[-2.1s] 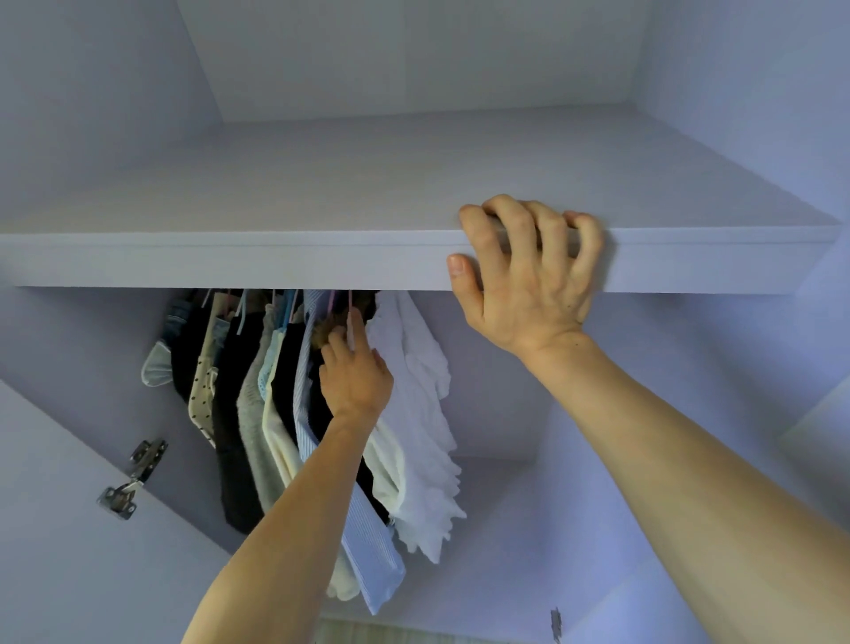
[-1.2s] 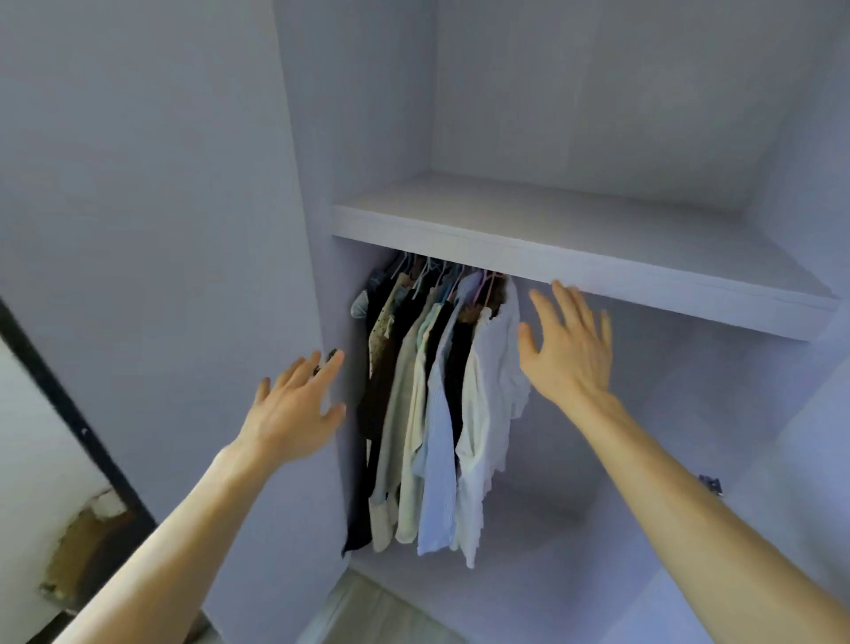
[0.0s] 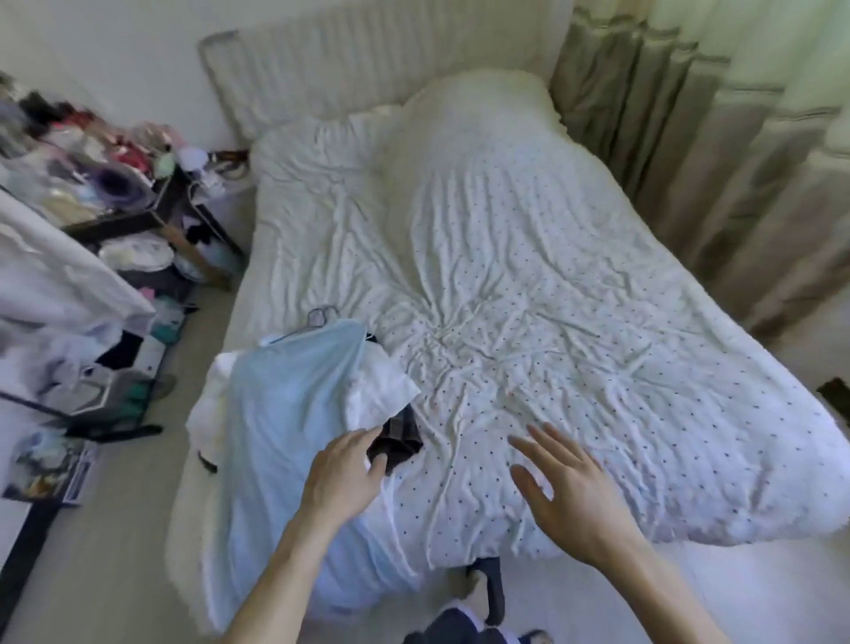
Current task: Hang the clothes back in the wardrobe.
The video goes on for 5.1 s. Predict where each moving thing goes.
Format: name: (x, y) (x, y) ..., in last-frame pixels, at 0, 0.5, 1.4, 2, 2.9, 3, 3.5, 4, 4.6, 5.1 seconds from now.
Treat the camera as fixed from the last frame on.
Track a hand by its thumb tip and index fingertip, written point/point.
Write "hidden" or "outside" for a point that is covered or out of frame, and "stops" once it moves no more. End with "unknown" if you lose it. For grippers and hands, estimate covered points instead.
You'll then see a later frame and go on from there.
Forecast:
light blue dress on hanger: (286, 445) (286, 445) (275, 417) (260, 402) (567, 424) (663, 471) outside hidden hidden hidden
left hand: (380, 454)/(380, 426) (235, 507)/(228, 481) (233, 365)/(237, 349) (232, 346)/(227, 348) (572, 254)/(582, 249) (712, 280)/(706, 274) outside unknown
right hand: (516, 466)/(509, 432) (353, 469)/(346, 436) (300, 412)/(308, 387) (304, 408)/(318, 393) outside outside unknown

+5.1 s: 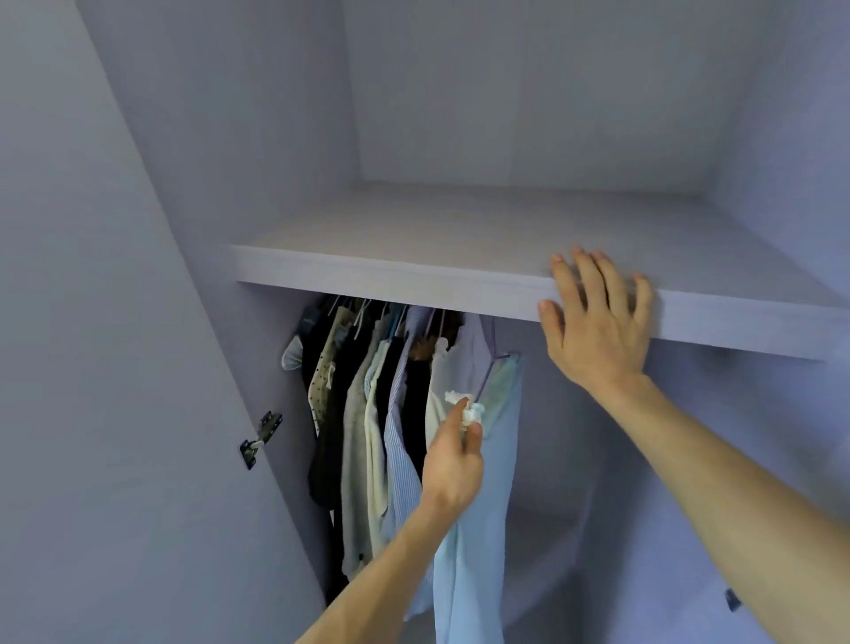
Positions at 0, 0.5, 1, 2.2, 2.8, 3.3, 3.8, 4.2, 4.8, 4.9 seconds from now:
light blue dress on hanger: (478, 518) (485, 484) (481, 477) (463, 394) stops
left hand: (473, 417)/(468, 394) (492, 332)/(478, 311) (470, 352)/(458, 335) (264, 564)/(265, 511) outside unknown
right hand: (555, 294)/(568, 252) (554, 283)/(571, 248) (555, 285)/(572, 249) (399, 534)/(397, 489) outside unknown

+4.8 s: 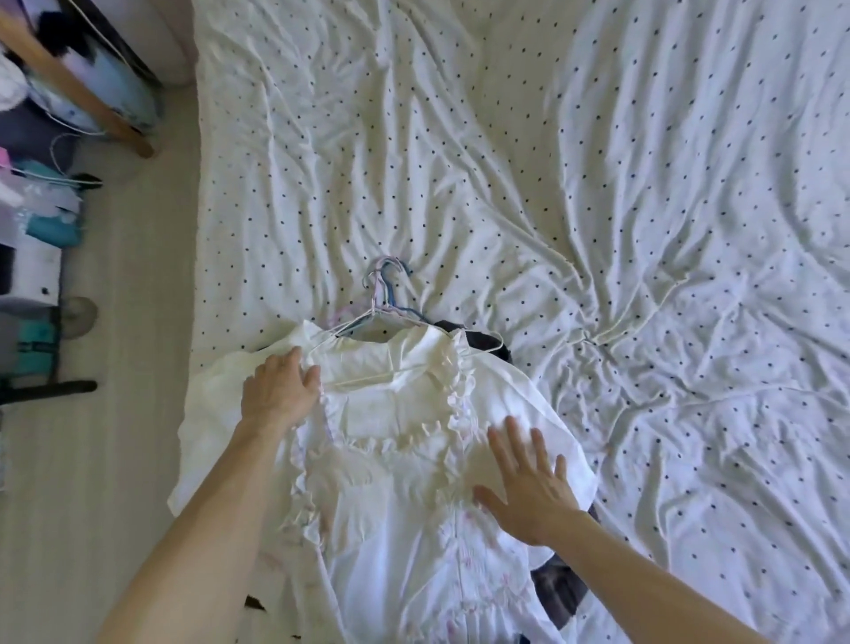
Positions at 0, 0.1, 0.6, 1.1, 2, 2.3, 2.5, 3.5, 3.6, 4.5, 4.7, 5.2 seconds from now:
white ruffled strap dress on hanger: (398, 531) (399, 532) (423, 541) outside outside outside outside outside outside outside outside outside
left hand: (313, 366)/(297, 356) (310, 356)/(297, 352) (368, 375)/(370, 386) unknown
right hand: (474, 486)/(497, 425) (476, 479)/(496, 420) (614, 463)/(649, 387) unknown

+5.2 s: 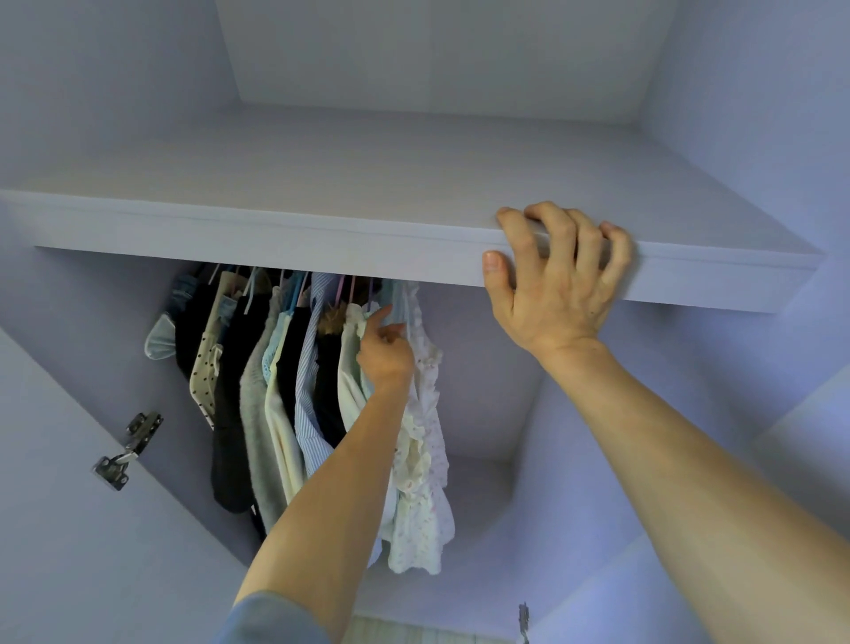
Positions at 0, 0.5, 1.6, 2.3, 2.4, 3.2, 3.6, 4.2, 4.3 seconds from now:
white ruffled strap dress on hanger: (420, 465) (398, 351) stops
left hand: (385, 341)/(391, 309) (399, 361)/(381, 334) outside unknown
right hand: (506, 240)/(518, 211) (506, 245)/(514, 217) outside unknown

